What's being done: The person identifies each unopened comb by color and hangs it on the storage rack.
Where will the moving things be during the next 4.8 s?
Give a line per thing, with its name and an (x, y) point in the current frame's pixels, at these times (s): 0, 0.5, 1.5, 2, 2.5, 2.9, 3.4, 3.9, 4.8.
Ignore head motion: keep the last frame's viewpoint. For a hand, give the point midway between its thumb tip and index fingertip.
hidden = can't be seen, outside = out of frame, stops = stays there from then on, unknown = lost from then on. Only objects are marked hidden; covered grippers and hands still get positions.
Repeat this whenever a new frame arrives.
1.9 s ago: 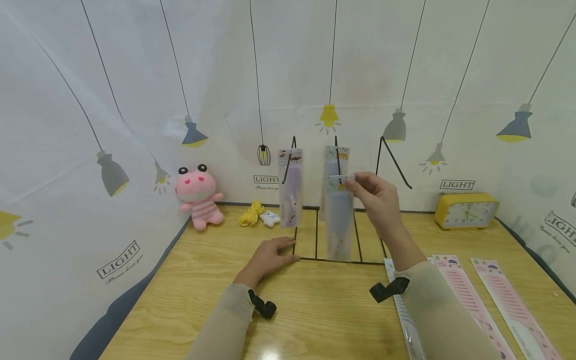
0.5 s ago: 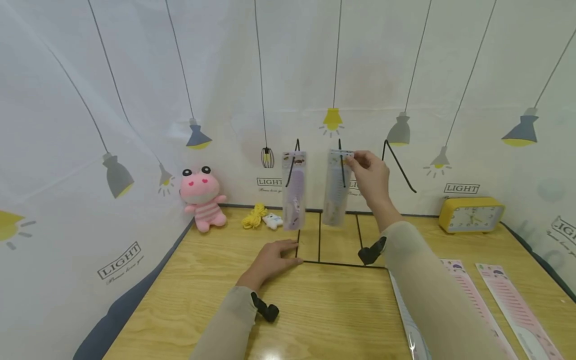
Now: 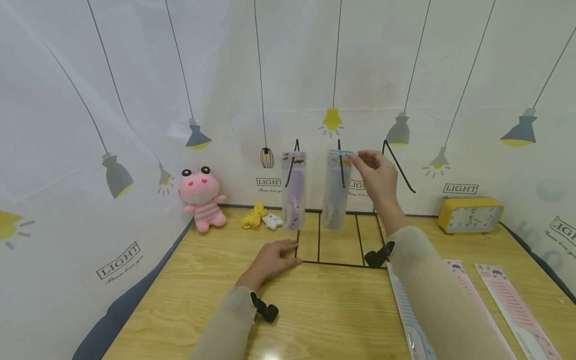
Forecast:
packaged blue comb: (405, 316) (405, 316) (405, 316) (405, 316) (413, 313) (413, 313) (408, 312) (410, 307) (412, 298)
right hand: (352, 156) (353, 177) (391, 235) (401, 260) (398, 264) (399, 266) (402, 265) (406, 255) (410, 246)

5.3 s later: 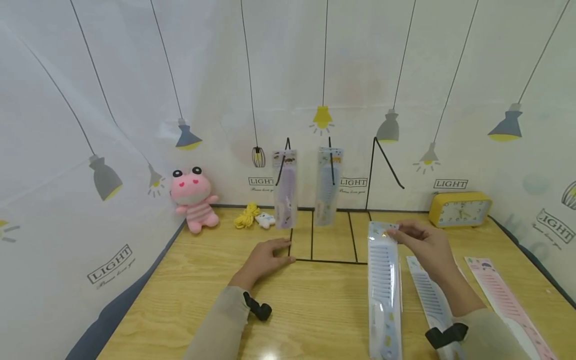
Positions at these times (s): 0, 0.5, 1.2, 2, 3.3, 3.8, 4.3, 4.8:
packaged blue comb: (385, 288) (368, 268) (343, 235) (334, 224) (330, 207) (327, 195) stops
right hand: (387, 227) (374, 214) (350, 200) (339, 188) (336, 172) (335, 163) (336, 159) (340, 160)

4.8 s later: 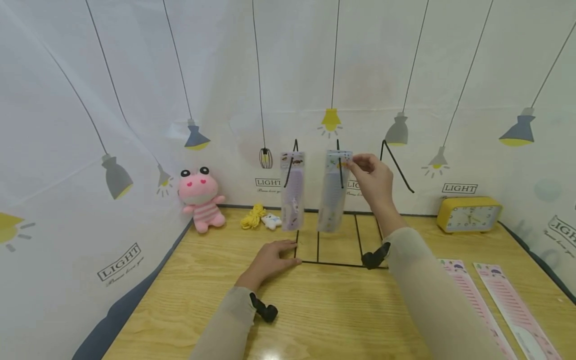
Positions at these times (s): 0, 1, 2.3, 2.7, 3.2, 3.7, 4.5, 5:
right hand: (348, 162) (356, 175) (404, 234) (426, 252) (421, 261) (424, 260) (427, 260) (430, 255)

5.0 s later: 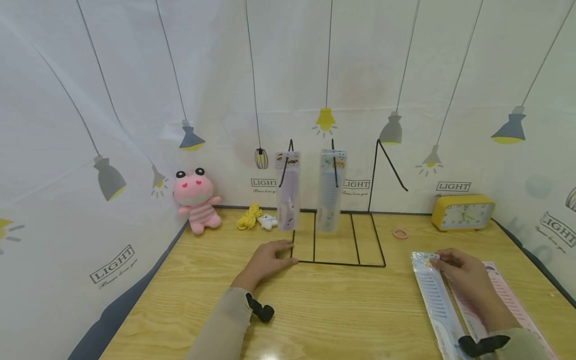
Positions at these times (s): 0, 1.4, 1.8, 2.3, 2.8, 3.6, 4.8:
packaged blue comb: (437, 304) (411, 246) (393, 242) (354, 236) (336, 226) (335, 219) (330, 197)
right hand: (425, 253) (423, 205) (401, 200) (359, 197) (342, 189) (342, 182) (339, 164)

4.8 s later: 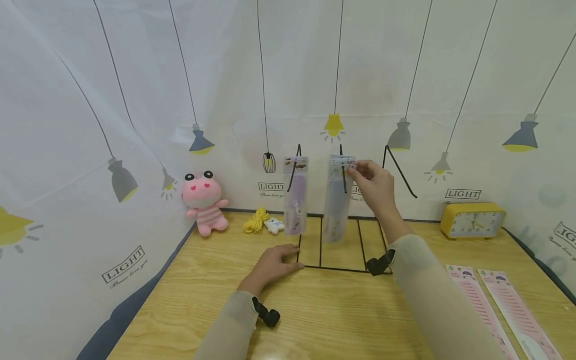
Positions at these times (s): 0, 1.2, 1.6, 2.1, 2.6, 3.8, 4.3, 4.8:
right hand: (347, 169) (372, 205) (400, 232) (440, 257) (452, 266) (448, 273) stops

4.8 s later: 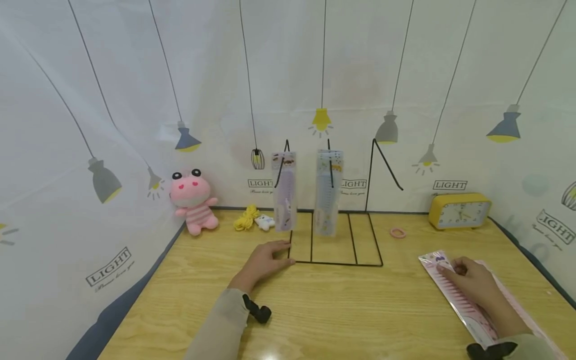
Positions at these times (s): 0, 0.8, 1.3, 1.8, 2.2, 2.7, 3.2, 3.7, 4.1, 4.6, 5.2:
packaged pink comb: (458, 298) (464, 287) (460, 268) (434, 247) (411, 233) (398, 224) (379, 200) (375, 190) stops
right hand: (438, 263) (444, 242) (447, 223) (426, 212) (410, 202) (400, 197) (386, 176) (383, 166) (383, 166) (393, 173) (407, 192)

